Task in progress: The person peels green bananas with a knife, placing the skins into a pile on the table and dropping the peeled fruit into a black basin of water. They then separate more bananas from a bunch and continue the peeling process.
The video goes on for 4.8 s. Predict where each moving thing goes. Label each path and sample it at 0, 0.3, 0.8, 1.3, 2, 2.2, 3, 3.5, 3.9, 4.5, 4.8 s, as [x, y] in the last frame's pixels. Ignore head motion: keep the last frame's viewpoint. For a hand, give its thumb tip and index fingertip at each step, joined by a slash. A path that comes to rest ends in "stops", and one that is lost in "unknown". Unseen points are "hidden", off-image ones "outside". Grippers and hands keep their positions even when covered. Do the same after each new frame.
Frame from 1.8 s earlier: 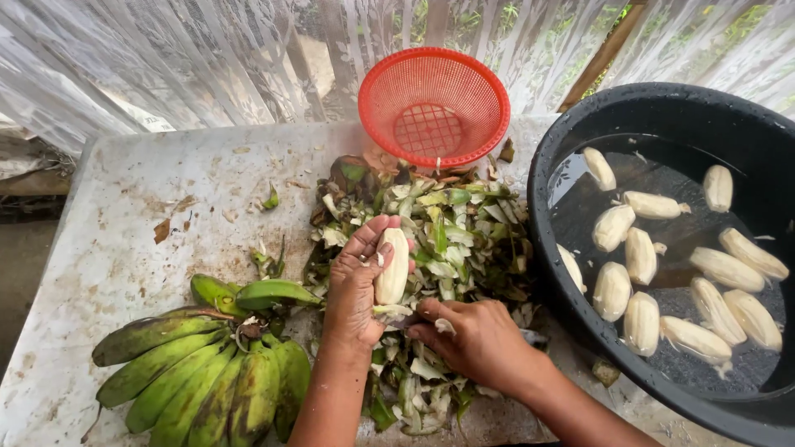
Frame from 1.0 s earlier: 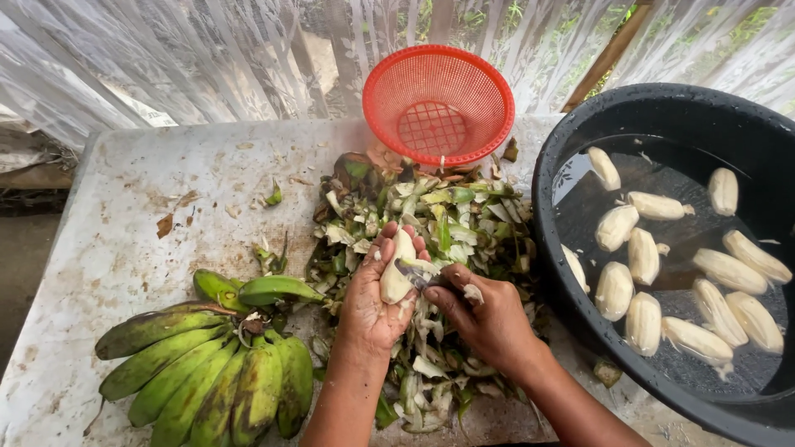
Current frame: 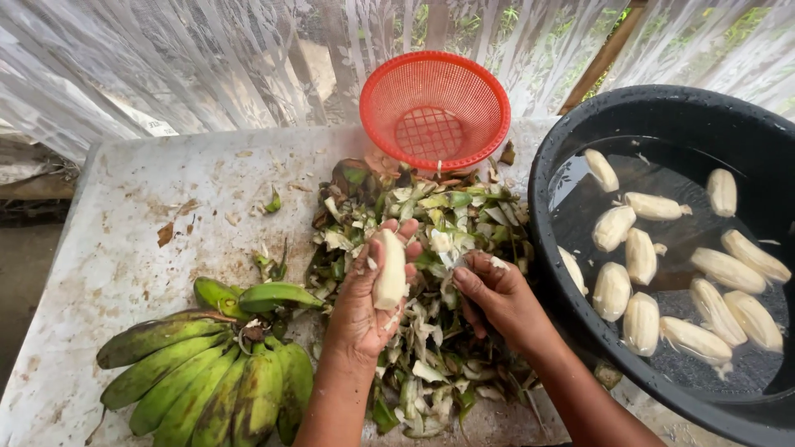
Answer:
kitchen knife: [457, 261] [443, 251] [440, 253] [410, 319] [419, 292] [414, 313] [416, 304] [419, 282] [431, 257] [427, 268] [432, 264]
pale peeled banana: [389, 268] [404, 281] [394, 275] [389, 269] [394, 272] [390, 275] [396, 269] [392, 271] [385, 282] stops
left hand: [374, 243]/[394, 220] [387, 267]/[402, 238] [376, 254]/[403, 235] [366, 249]/[398, 231] [368, 246]/[403, 238] [350, 242]/[400, 234] [353, 244]/[404, 241] [372, 245]/[399, 237] [331, 257]/[394, 238] [345, 283]/[392, 237] [325, 257]/[392, 236]
right hand: [457, 270]/[453, 284] [441, 263]/[448, 261] [435, 264]/[445, 258] [406, 333]/[409, 325] [417, 312]/[426, 296] [412, 329]/[420, 323] [415, 324]/[423, 312] [422, 303]/[427, 288] [430, 275]/[443, 267] [426, 286]/[438, 275] [436, 280]/[437, 287]

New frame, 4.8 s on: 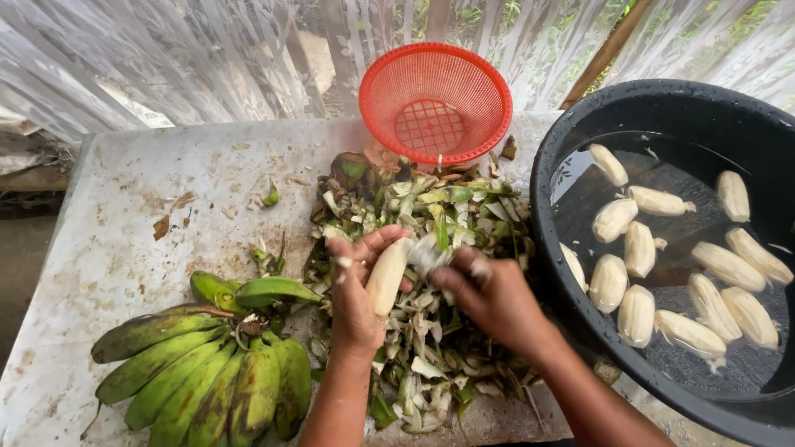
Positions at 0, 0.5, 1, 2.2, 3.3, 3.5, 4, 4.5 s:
kitchen knife: [435, 260] [417, 290] [411, 311] [578, 306] [437, 289] [439, 291] [436, 283] [458, 253]
pale peeled banana: [386, 276] [391, 275] [393, 266] [617, 218] [590, 169] stops
single green banana: [276, 291] [276, 291] [276, 291] [276, 291] [433, 257] [434, 259] [435, 265] [431, 284]
left hand: [327, 251]/[394, 231] [376, 245]/[400, 238] [375, 238]/[401, 230] [339, 274]/[348, 241] [446, 290]/[430, 248] [451, 286]/[435, 251] [440, 299]/[445, 255] [442, 312]/[427, 256]
right hand: [438, 276]/[440, 282] [414, 301]/[413, 290] [417, 326]/[426, 310] [654, 236]/[579, 227] [454, 316]/[456, 252] [458, 319]/[458, 258] [449, 305]/[447, 279] [475, 264]/[460, 260]

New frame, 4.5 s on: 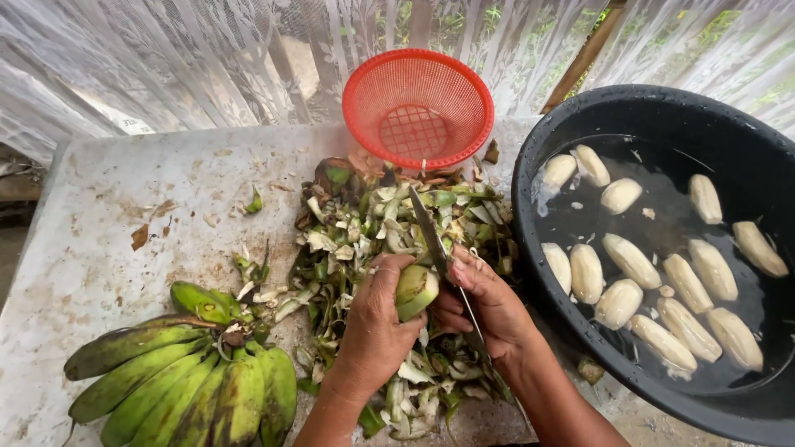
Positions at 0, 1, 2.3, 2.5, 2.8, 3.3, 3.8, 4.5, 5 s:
kitchen knife: [441, 258] [452, 258] [378, 246] [398, 241] [392, 283] [405, 280] [433, 252] [452, 241] [411, 318]
single green banana: [415, 291] [385, 281] [285, 269] [307, 260] [354, 257] [389, 261] [381, 277] [371, 272] [384, 268]
left hand: [428, 317]/[411, 263] [385, 274]/[382, 246] [286, 277]/[267, 243] [308, 269]/[292, 240] [344, 262]/[345, 237] [370, 269]/[373, 243] [370, 285]/[367, 251] [353, 274]/[355, 230] [356, 259]/[371, 234]
right hand: [459, 269]/[444, 265] [463, 284]/[440, 269] [365, 279]/[364, 247] [416, 259]/[430, 206] [402, 316]/[414, 235] [409, 307]/[416, 242] [444, 265]/[416, 247] [467, 258]/[457, 200] [417, 342]/[411, 266]

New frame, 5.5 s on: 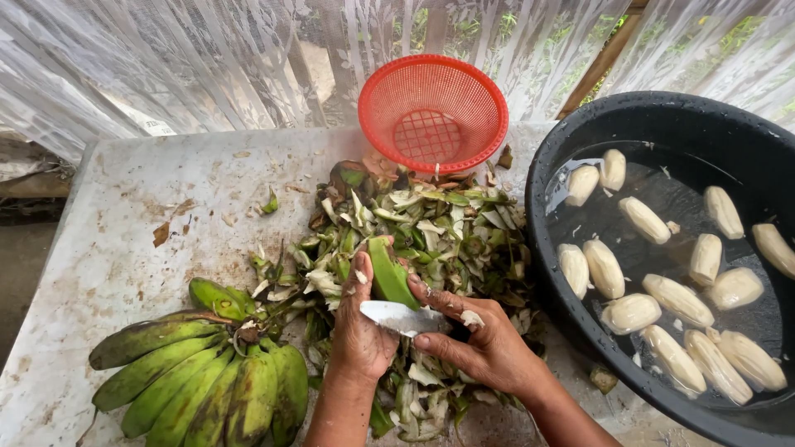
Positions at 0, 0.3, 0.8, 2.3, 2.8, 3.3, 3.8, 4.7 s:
kitchen knife: [414, 320] [403, 298] [404, 309] [427, 296] [429, 310] [416, 283] [420, 276] [479, 236]
single green banana: [390, 276] [392, 273] [391, 278] [382, 263] [388, 263] [390, 264] [384, 262] [336, 250]
left hand: [354, 259]/[388, 242] [363, 274]/[380, 242] [355, 275]/[375, 243] [403, 280]/[384, 236] [402, 287]/[385, 233] [411, 281]/[387, 239] [407, 283]/[384, 234] [316, 260]/[319, 224]
right hand: [416, 344]/[409, 284] [415, 320]/[412, 284] [422, 320]/[412, 269] [427, 302]/[409, 255] [428, 312]/[411, 252] [423, 291]/[405, 251] [431, 280]/[403, 246] [496, 229]/[457, 205]

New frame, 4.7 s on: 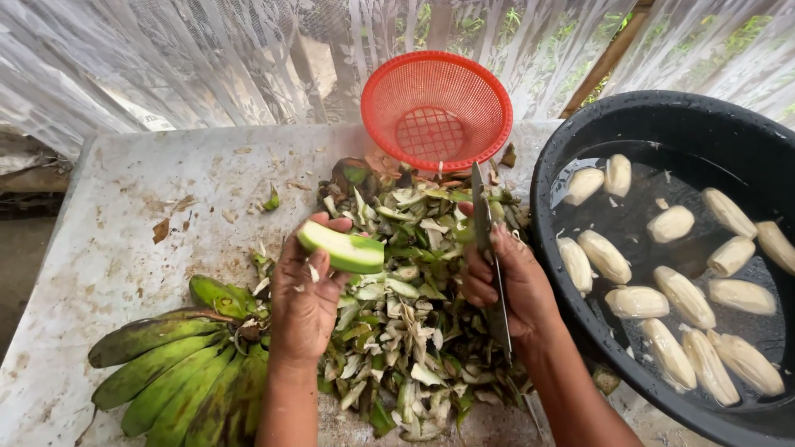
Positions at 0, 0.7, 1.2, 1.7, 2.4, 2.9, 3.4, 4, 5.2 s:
kitchen knife: [484, 236] [407, 295] [417, 285] [474, 316] [432, 283] [411, 307] [408, 296] [409, 292] [401, 314]
single green banana: [342, 248] [374, 250] [379, 251] [368, 261] [378, 258] [376, 260] [374, 263] [382, 267] [384, 267]
left hand: [322, 258]/[325, 221] [340, 237]/[360, 204] [362, 249]/[361, 211] [324, 256]/[353, 217] [339, 250]/[362, 214] [345, 249]/[371, 224] [344, 253]/[362, 222] [346, 244]/[382, 229] [353, 240]/[386, 229]
right hand: [502, 229]/[462, 204] [409, 319]/[403, 253] [419, 287]/[409, 252] [448, 264]/[444, 221] [430, 314]/[423, 263] [414, 329]/[403, 281] [415, 309]/[408, 274] [425, 310]/[410, 278] [403, 336]/[397, 264]

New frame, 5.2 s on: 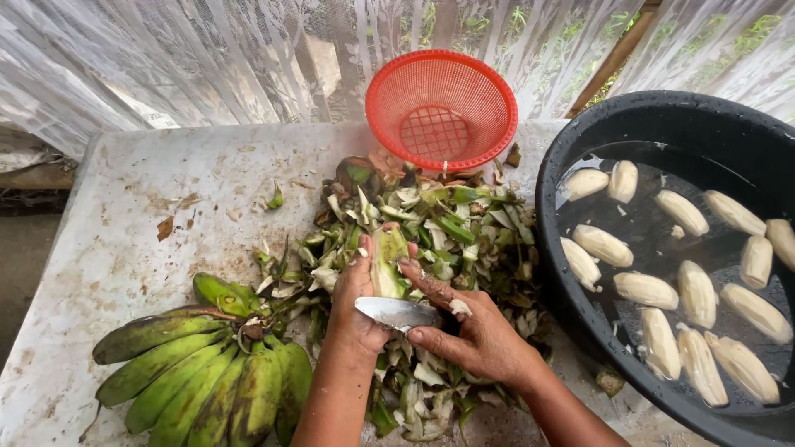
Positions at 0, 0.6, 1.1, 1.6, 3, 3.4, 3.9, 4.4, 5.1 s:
kitchen knife: [406, 314] [427, 293] [422, 307] [427, 296] [411, 279] [457, 249] [396, 329] [401, 318] [418, 309]
single green banana: [389, 266] [403, 280] [390, 276] [393, 276] [382, 280] [382, 283] [380, 268] stops
left hand: [358, 238]/[391, 227] [378, 246]/[410, 237] [359, 247]/[396, 237] [347, 255]/[379, 234] [350, 251]/[386, 241] [349, 251]/[397, 247] [357, 240]/[382, 238] [361, 245]/[369, 239] [357, 248]/[375, 231]
right hand: [408, 336]/[402, 263] [449, 303]/[434, 285] [426, 326]/[410, 265] [436, 299]/[424, 302] [431, 299]/[420, 279] [475, 243]/[437, 241] [403, 354]/[399, 280] [407, 342]/[403, 286] [421, 331]/[412, 267]

